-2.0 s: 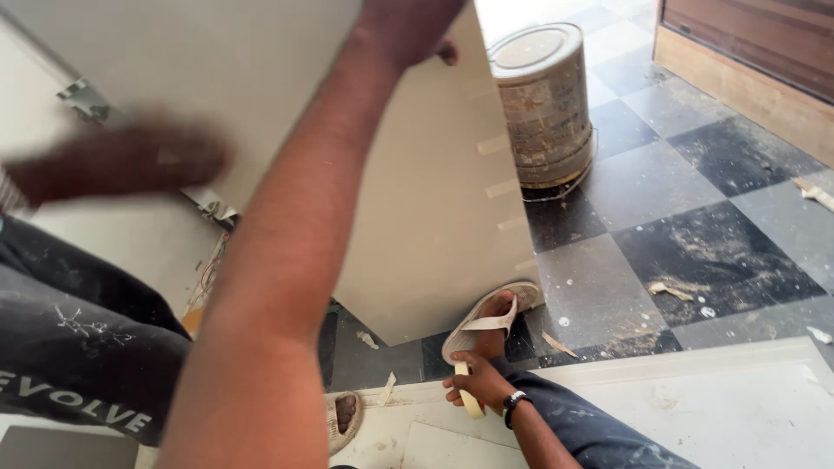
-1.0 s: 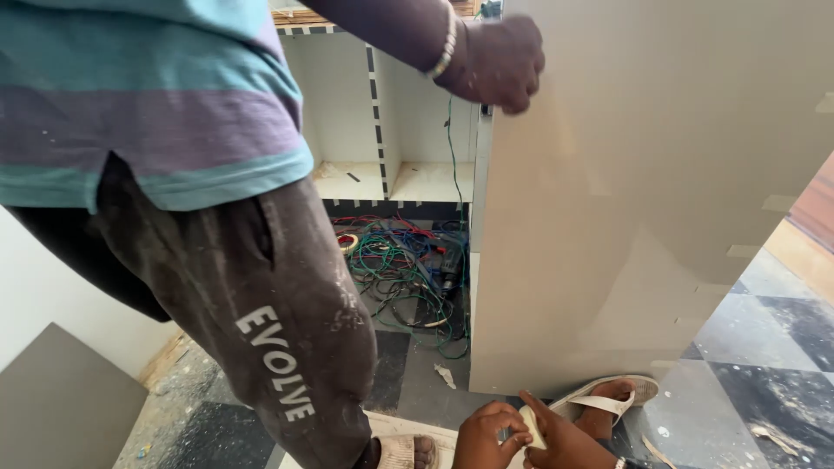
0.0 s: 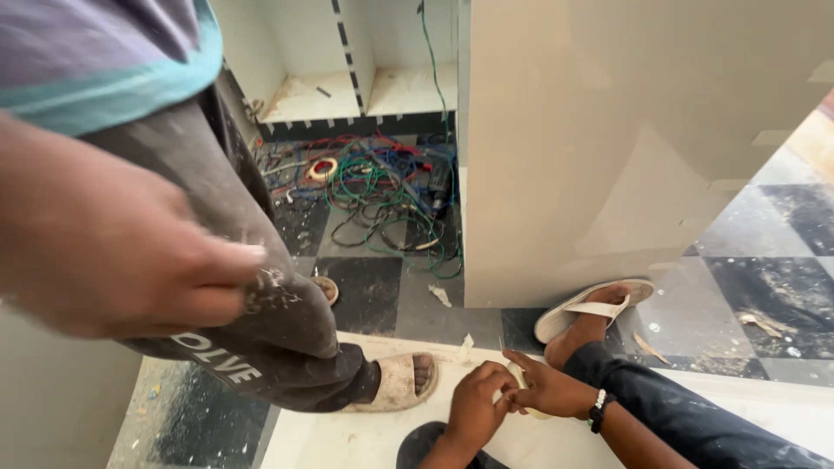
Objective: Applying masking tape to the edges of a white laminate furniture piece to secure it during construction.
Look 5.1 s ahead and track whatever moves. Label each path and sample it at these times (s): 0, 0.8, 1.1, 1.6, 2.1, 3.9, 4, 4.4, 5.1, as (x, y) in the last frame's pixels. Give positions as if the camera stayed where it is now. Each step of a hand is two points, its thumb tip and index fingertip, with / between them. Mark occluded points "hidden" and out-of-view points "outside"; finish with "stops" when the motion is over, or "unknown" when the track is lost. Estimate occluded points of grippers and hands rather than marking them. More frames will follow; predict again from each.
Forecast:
cream masking tape roll with red core: (519, 386) (551, 348) (546, 377) (562, 402) (547, 408) (353, 251) (380, 260) (414, 173) outside
left hand: (515, 396)/(512, 389) (549, 361)/(540, 352) (541, 385)/(536, 380) (547, 403)/(542, 404) (537, 401)/(531, 398) unknown
right hand: (511, 399)/(505, 353) (569, 336)/(540, 322) (546, 368)/(532, 351) (552, 398)/(547, 374) (556, 421)/(543, 381) (355, 251)/(361, 261) (383, 258)/(390, 264) unknown

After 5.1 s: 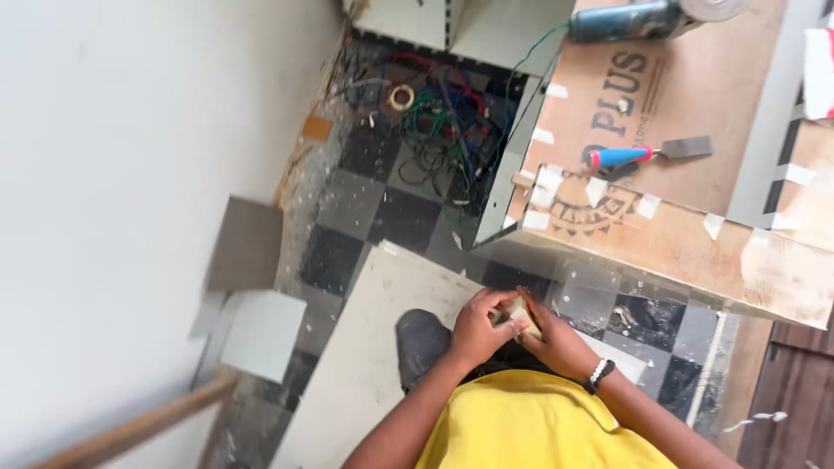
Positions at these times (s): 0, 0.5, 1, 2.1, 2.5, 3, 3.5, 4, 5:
cream masking tape roll with red core: (524, 317) (476, 273) (532, 261) (535, 255) (509, 268) (451, 244) (483, 189) (490, 159) (446, 194)
left hand: (521, 319)/(510, 293) (477, 249)/(480, 252) (511, 208)/(513, 206) (527, 227)/(529, 219) (538, 227)/(538, 215) (461, 255)/(474, 247) (535, 236)/(534, 233) (513, 216)/(534, 231) (453, 214)/(460, 218)
right hand: (517, 332)/(522, 285) (471, 274)/(497, 250) (515, 243)/(515, 240) (534, 247)/(523, 245) (537, 247)/(521, 243) (437, 233)/(481, 242) (498, 215)/(508, 203) (510, 186)/(517, 176) (446, 198)/(472, 223)

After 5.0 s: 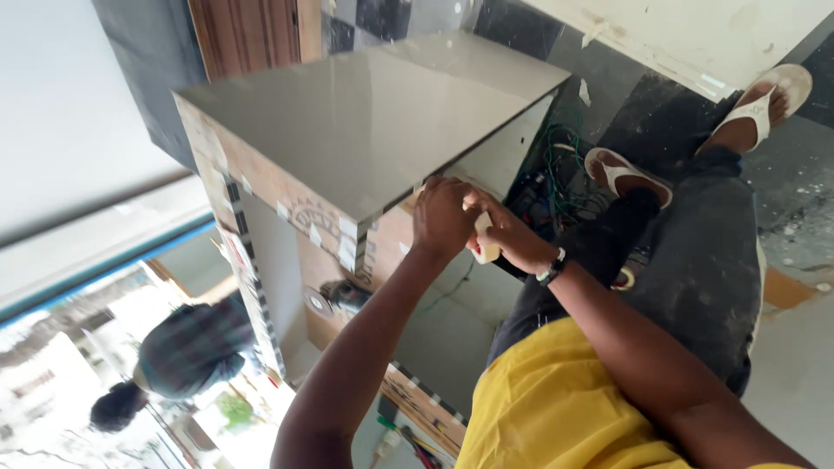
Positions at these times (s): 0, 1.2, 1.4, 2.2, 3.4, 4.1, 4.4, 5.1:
cream masking tape roll with red core: (483, 237) (445, 216) (434, 222) (502, 166) (447, 204) (443, 189) (520, 163) (503, 174)
left hand: (481, 210)/(477, 200) (448, 170)/(429, 152) (449, 172)/(430, 151) (509, 168)/(497, 144) (449, 149)/(441, 127) (440, 152)/(438, 129) (525, 166)/(505, 129) (492, 110)/(481, 113)
right hand: (478, 238)/(461, 191) (444, 179)/(442, 183) (448, 181)/(440, 189) (487, 181)/(503, 135) (454, 166)/(437, 164) (459, 164)/(446, 164) (511, 167)/(523, 139) (504, 142)/(494, 150)

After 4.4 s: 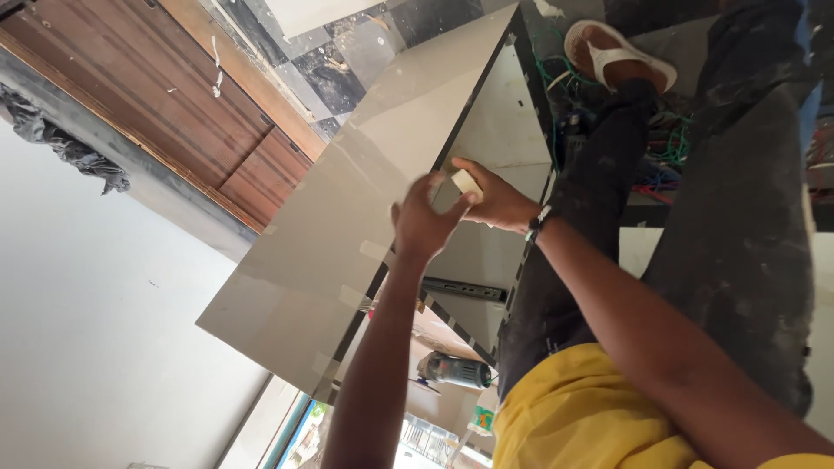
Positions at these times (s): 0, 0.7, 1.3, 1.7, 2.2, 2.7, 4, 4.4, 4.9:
cream masking tape roll with red core: (468, 190) (466, 205) (459, 224) (444, 237) (519, 168) (479, 143) (468, 188) (475, 194) (486, 159)
left hand: (467, 196)/(426, 172) (412, 155)/(407, 164) (432, 184)/(408, 166) (434, 206)/(406, 167) (427, 184)/(409, 163) (481, 156)/(459, 133) (433, 128)/(423, 126) (450, 151)/(426, 133) (445, 152)/(430, 133)
right hand: (454, 207)/(458, 160) (444, 176)/(442, 188) (439, 190)/(428, 199) (437, 193)/(421, 201) (505, 149)/(500, 139) (478, 167)/(475, 113) (458, 161)/(453, 177) (454, 174)/(452, 172) (487, 150)/(485, 142)

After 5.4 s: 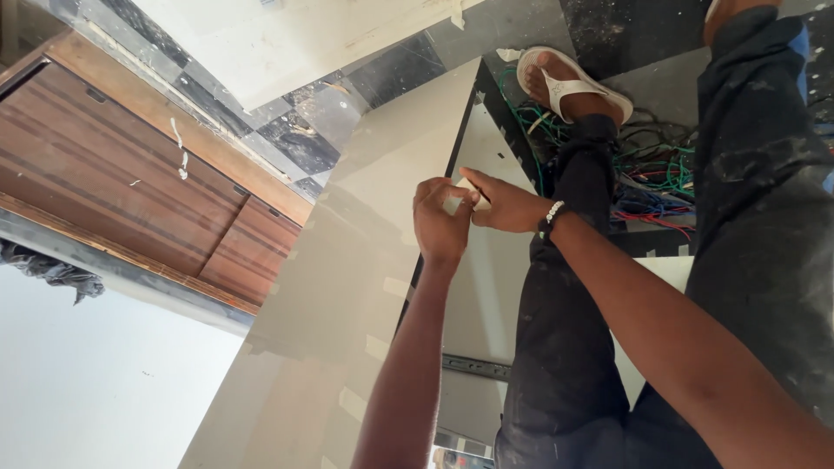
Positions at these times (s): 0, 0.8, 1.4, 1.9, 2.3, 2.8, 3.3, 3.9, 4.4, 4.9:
cream masking tape roll with red core: (473, 197) (464, 242) (476, 229) (486, 218) (475, 156) (486, 195) (476, 210) (483, 169) (490, 129) (487, 173)
left hand: (471, 194)/(460, 192) (439, 192)/(425, 197) (435, 209)/(413, 193) (448, 215)/(422, 190) (472, 148)/(465, 145) (435, 153)/(426, 162) (461, 178)/(430, 161) (458, 180)/(431, 163) (488, 116)/(483, 115) (432, 131)/(429, 139)
right hand: (475, 217)/(465, 167) (450, 215)/(449, 232) (441, 227)/(439, 214) (478, 207)/(479, 188) (475, 172)/(465, 132) (471, 168)/(473, 187) (465, 190)/(456, 198) (469, 184)/(460, 181) (484, 151)/(481, 104) (475, 150)/(473, 160)

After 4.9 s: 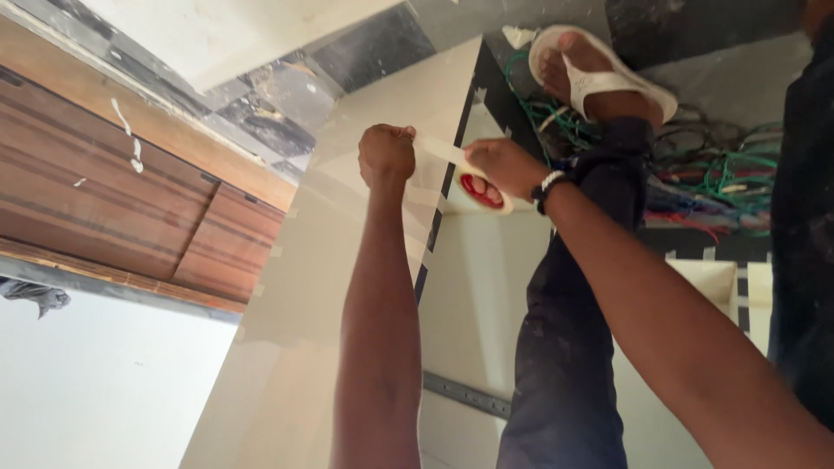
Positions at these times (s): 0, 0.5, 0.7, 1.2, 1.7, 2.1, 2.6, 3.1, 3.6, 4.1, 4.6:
cream masking tape roll with red core: (483, 191) (476, 206) (478, 197) (481, 176) (495, 101) (515, 153) (491, 159) (497, 133) (503, 104) (529, 124) (515, 132)
left hand: (413, 135)/(409, 144) (459, 152)/(426, 142) (461, 163)/(429, 141) (465, 167)/(429, 143) (496, 103)/(481, 93) (434, 89)/(432, 98) (461, 113)/(451, 116) (472, 126)/(443, 105) (510, 99)/(480, 73) (461, 56)/(457, 68) (497, 93)/(468, 83)
right hand: (469, 162)/(466, 174) (466, 176)/(458, 191) (462, 190)/(452, 183) (487, 158)/(482, 153) (489, 135)/(492, 68) (483, 123)/(486, 139) (477, 139)/(476, 158) (477, 141)/(471, 138) (504, 131)/(509, 71) (501, 92)/(499, 111) (503, 104)/(497, 125)

